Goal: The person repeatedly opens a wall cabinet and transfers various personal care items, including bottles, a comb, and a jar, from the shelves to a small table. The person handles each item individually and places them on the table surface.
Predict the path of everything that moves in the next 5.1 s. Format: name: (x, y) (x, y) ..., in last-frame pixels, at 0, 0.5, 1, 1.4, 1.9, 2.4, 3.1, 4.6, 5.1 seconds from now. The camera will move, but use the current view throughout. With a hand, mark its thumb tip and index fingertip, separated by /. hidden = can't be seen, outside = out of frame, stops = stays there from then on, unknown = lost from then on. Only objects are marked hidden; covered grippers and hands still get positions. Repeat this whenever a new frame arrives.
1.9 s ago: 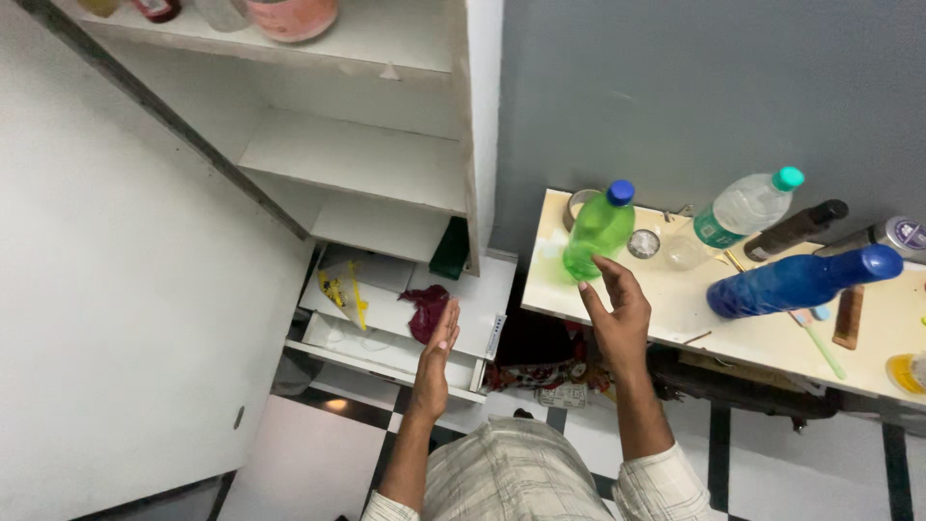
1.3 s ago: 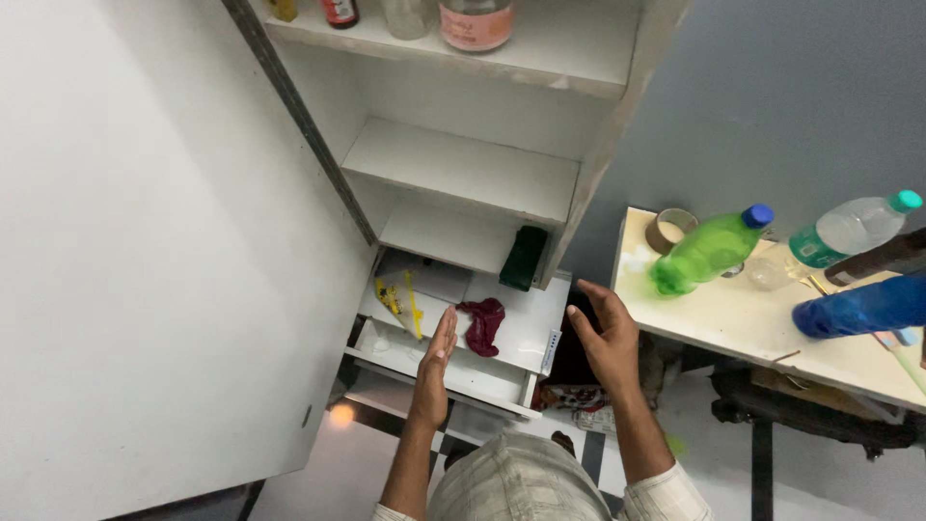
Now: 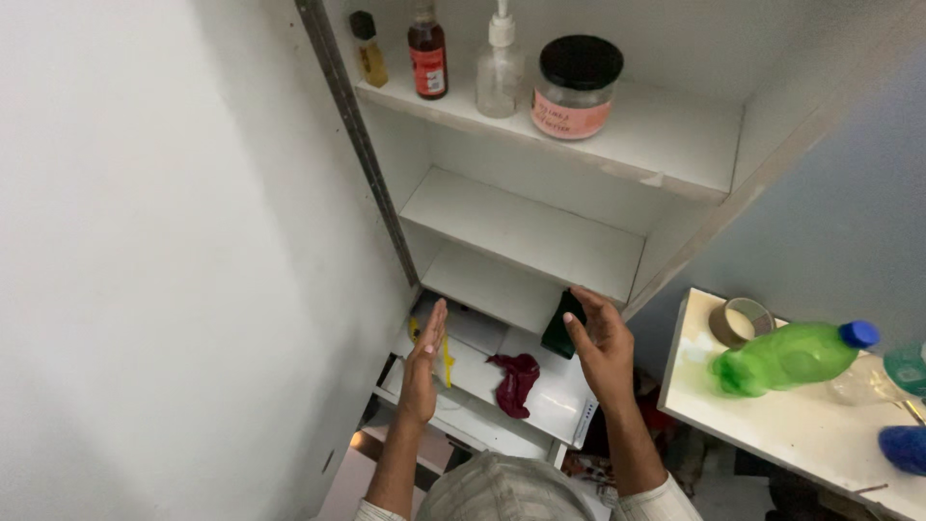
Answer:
pink-labeled jar with black lid: (574, 90) (574, 90) (574, 90) (574, 90) (574, 90) (574, 90) (585, 92) (614, 385) (696, 495)
left hand: (429, 342)/(437, 302) (437, 299)/(448, 267) (424, 262)/(443, 230) (414, 228)/(438, 190) (403, 210)/(435, 169) (398, 203)/(433, 167) (402, 213)/(437, 179) (492, 320)/(524, 303) (579, 398)/(613, 380)
right hand: (568, 316)/(575, 291) (578, 294)/(586, 270) (566, 259)/(581, 233) (561, 230)/(580, 200) (570, 166)/(601, 127) (566, 134)/(619, 85) (542, 118)/(621, 76) (575, 395)/(640, 385) (650, 494)/(727, 491)

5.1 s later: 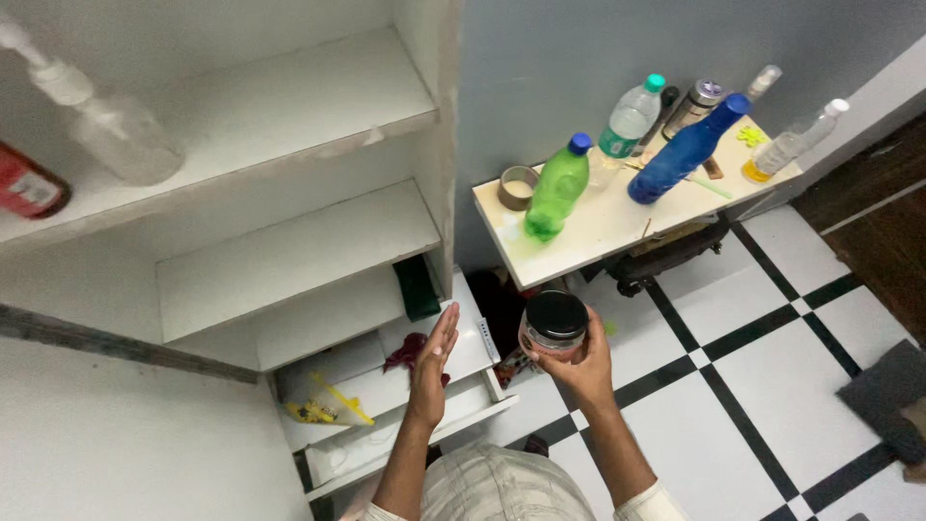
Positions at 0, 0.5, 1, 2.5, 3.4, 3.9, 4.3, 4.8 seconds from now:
pink-labeled jar with black lid: (554, 327) (670, 338) (722, 347) (631, 221) (607, 216) (616, 203) stops
left hand: (438, 345)/(450, 306) (562, 335)/(567, 305) (627, 321)/(629, 296) (585, 240)/(580, 215) (605, 249)/(592, 227) (612, 256)/(595, 240) (615, 255)/(595, 238) (578, 301)/(551, 281)
right hand: (532, 355)/(565, 305) (651, 363)/(685, 317) (702, 369)/(736, 329) (620, 242)/(639, 206) (604, 240)/(613, 197) (622, 230)/(631, 176) (639, 228)/(644, 176) (619, 249)/(608, 207)

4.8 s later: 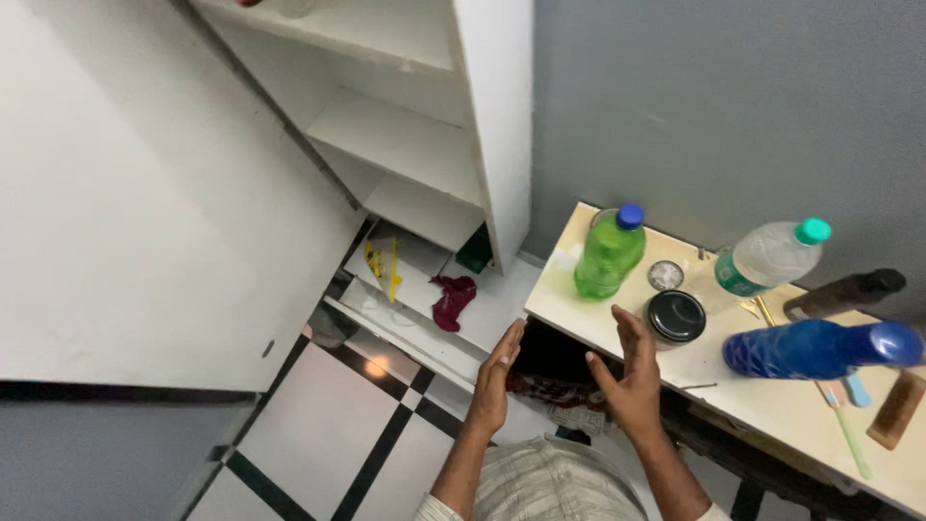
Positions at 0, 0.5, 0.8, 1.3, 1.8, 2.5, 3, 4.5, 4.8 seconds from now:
left hand: (503, 348)/(515, 319) (378, 394)/(391, 358) (318, 429)/(330, 390) (273, 446)/(289, 409) (236, 384)/(247, 353) (252, 295)/(266, 273) (270, 248)/(287, 227) (206, 101)/(244, 71) (194, 83)/(236, 53)
right hand: (590, 355)/(620, 312) (464, 375)/(476, 333) (424, 389)/(429, 350) (380, 380)/(379, 345) (344, 305)/(342, 275) (364, 241)/(364, 216) (380, 207)/(389, 196) (290, 108)/(308, 70) (270, 56)/(277, 3)

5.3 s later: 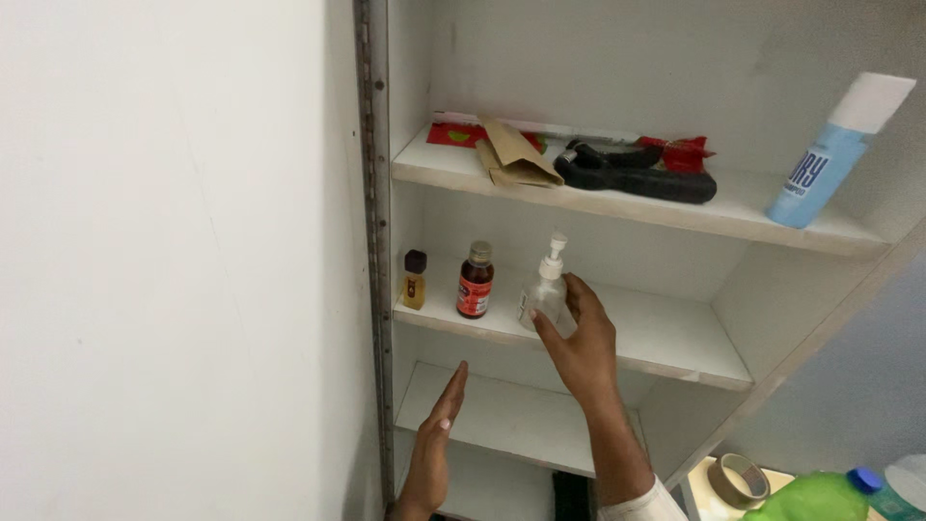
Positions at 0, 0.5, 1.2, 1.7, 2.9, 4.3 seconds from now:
clear pump bottle: (544, 294) (546, 295) (572, 366) (617, 460) outside outside
left hand: (443, 406)/(460, 366) (439, 417)/(457, 374) (446, 455)/(464, 421) (492, 493)/(508, 457) outside outside
right hand: (535, 314)/(568, 277) (530, 312)/(566, 276) (558, 396)/(585, 357) (606, 492)/(629, 451) outside outside

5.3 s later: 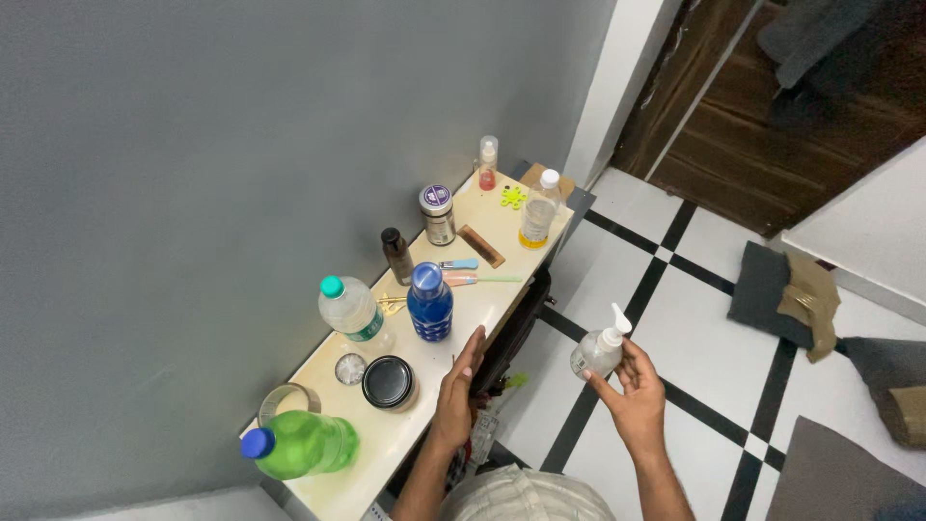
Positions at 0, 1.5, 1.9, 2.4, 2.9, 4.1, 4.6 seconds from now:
clear pump bottle: (599, 352) (497, 262) (490, 274) stops
left hand: (464, 363)/(477, 330) (470, 348)/(452, 324) (497, 369)/(447, 346) (495, 370)/(451, 355) (493, 369)/(450, 356) outside outside
right hand: (588, 374)/(615, 337) (501, 284)/(486, 251) (498, 295)/(477, 262) (512, 294)/(498, 261) (536, 273)/(513, 286) (433, 493)/(409, 483) outside

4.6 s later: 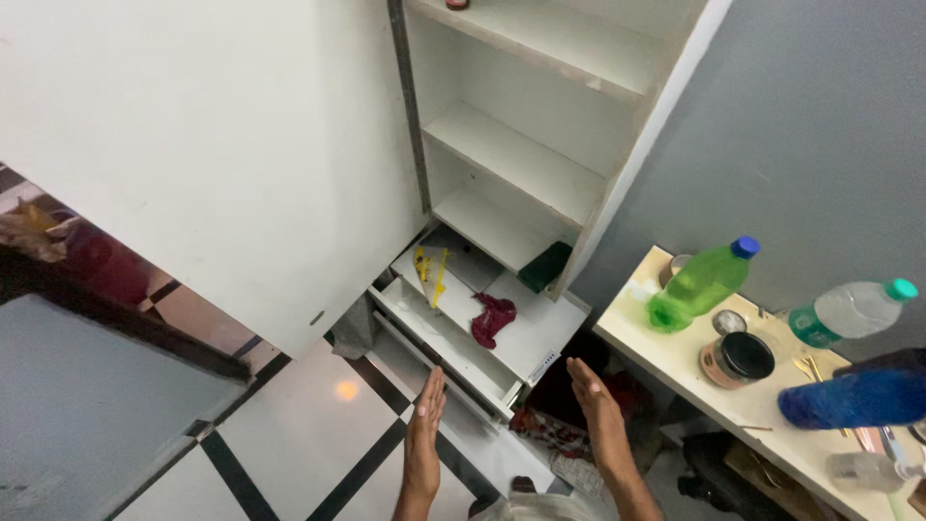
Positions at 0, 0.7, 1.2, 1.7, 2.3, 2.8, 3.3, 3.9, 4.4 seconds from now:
brown bottle with red label: (457, 4) (457, 4) (457, 4) (457, 4) (457, 4) (457, 4) (457, 4) outside outside
left hand: (417, 401)/(432, 371) (358, 346)/(369, 324) (375, 307)/(386, 297) (357, 275)/(376, 263) (339, 207)/(366, 203) (338, 157)/(367, 156) (349, 88)/(377, 81) (367, 105)/(397, 97) (358, 115)/(387, 110)
right hand: (597, 378)/(581, 362) (514, 282)/(498, 273) (525, 252)/(512, 254) (491, 238)/(485, 237) (457, 201)/(463, 193) (458, 142)/(467, 129) (452, 2)/outside outside outside

